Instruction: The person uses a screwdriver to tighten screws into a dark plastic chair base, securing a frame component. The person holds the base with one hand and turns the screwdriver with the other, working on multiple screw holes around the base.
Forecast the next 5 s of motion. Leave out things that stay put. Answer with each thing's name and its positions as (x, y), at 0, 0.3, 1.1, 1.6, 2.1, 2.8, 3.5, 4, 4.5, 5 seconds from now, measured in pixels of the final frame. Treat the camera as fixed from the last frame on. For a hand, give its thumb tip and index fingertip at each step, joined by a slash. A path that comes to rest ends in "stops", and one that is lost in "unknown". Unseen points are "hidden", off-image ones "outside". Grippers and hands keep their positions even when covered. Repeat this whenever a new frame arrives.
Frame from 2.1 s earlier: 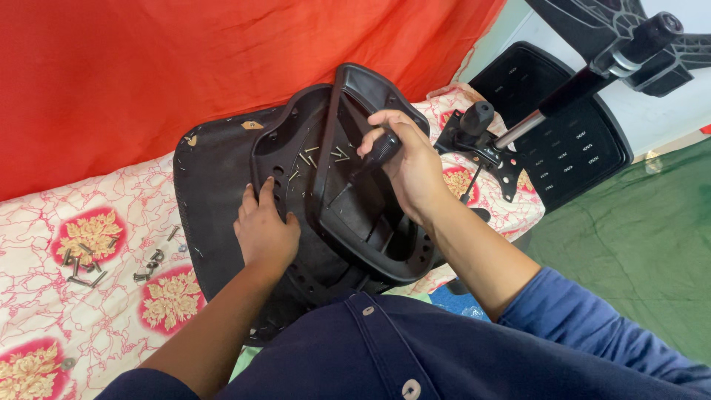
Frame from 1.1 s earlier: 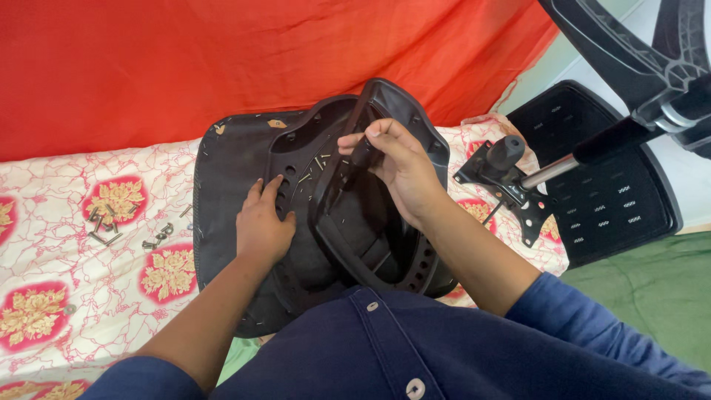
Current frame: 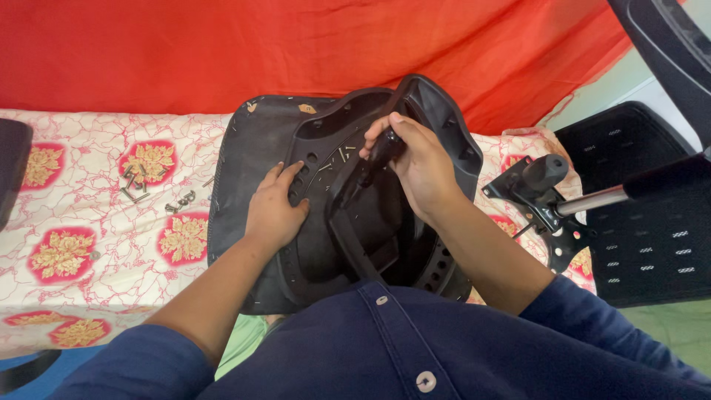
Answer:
black-handled screwdriver: (372, 164) (378, 174) (387, 174) (382, 174) (379, 178) (395, 173) (393, 169) (393, 172) (393, 172) (389, 177)
right hand: (397, 117)/(374, 135) (412, 125)/(400, 137) (424, 122)/(405, 132) (411, 137)/(400, 129) (420, 134)/(397, 141) (451, 128)/(418, 141) (427, 145)/(417, 128) (411, 150)/(421, 134) (424, 132)/(413, 125) (421, 138)/(407, 144)

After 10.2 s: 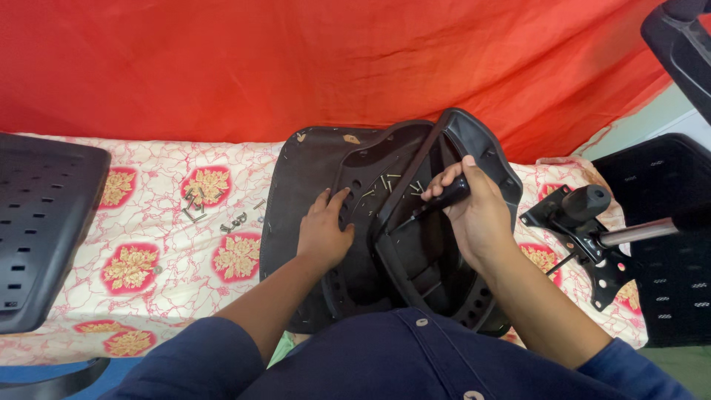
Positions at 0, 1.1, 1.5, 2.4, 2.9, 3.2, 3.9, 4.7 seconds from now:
black-handled screwdriver: (429, 206) (427, 207) (425, 198) (421, 208) (420, 204) (418, 204) (411, 207) (402, 204)
right hand: (469, 157)/(451, 179) (462, 160)/(442, 176) (453, 166)/(440, 172) (451, 166)/(441, 177) (454, 165)/(441, 172) (451, 165)/(429, 179) (433, 175)/(433, 177) (430, 166)/(421, 174)

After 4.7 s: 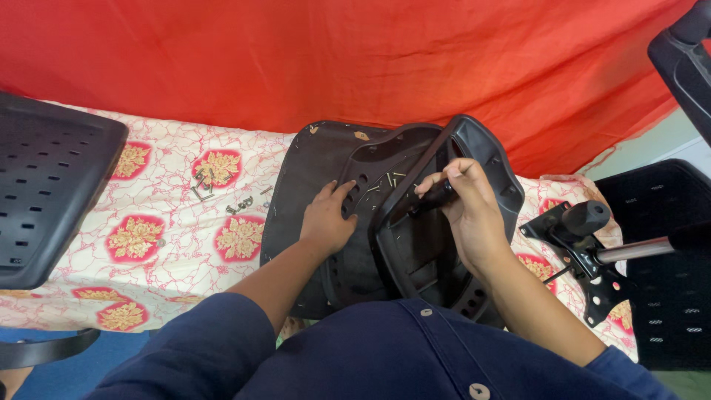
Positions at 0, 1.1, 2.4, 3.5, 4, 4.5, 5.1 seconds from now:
black-handled screwdriver: (423, 203) (420, 205) (426, 208) (441, 202) (443, 204) (446, 214) (448, 210)
right hand: (455, 168)/(445, 174) (446, 177)/(441, 167) (457, 169)/(435, 179) (474, 167)/(461, 174) (485, 169)/(463, 180) (493, 176)/(474, 186) (481, 185)/(459, 177)

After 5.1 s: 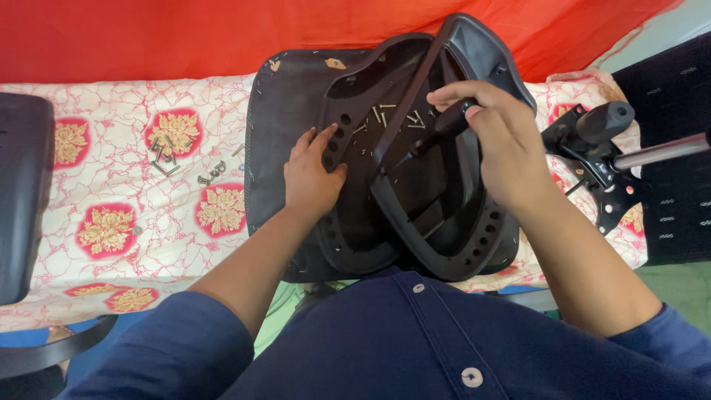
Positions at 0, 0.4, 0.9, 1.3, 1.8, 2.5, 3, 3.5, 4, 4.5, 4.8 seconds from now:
left hand: (343, 170)/(332, 125) (344, 172)/(334, 128) (346, 172)/(336, 130) (345, 174)/(337, 132) (356, 158)/(336, 136) (373, 173)/(356, 148) (349, 155)/(346, 148) (347, 155)/(342, 153) (344, 160)/(347, 145) (365, 139)/(378, 158) (364, 142)/(375, 164)
right hand: (465, 104)/(438, 98) (435, 145)/(440, 111) (434, 141)/(460, 118) (436, 160)/(451, 118) (424, 163)/(439, 121) (434, 135)/(445, 112) (433, 139)/(452, 107) (441, 110)/(459, 110) (447, 113)/(464, 114) (438, 128)/(454, 125) (439, 126)/(456, 124)

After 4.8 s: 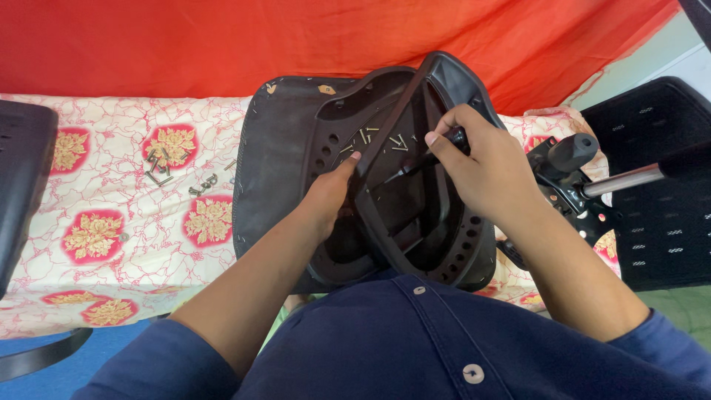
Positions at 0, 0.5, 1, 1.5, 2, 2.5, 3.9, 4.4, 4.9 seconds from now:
left hand: (357, 155)/(366, 176) (352, 165)/(360, 185) (352, 167)/(366, 187) stops

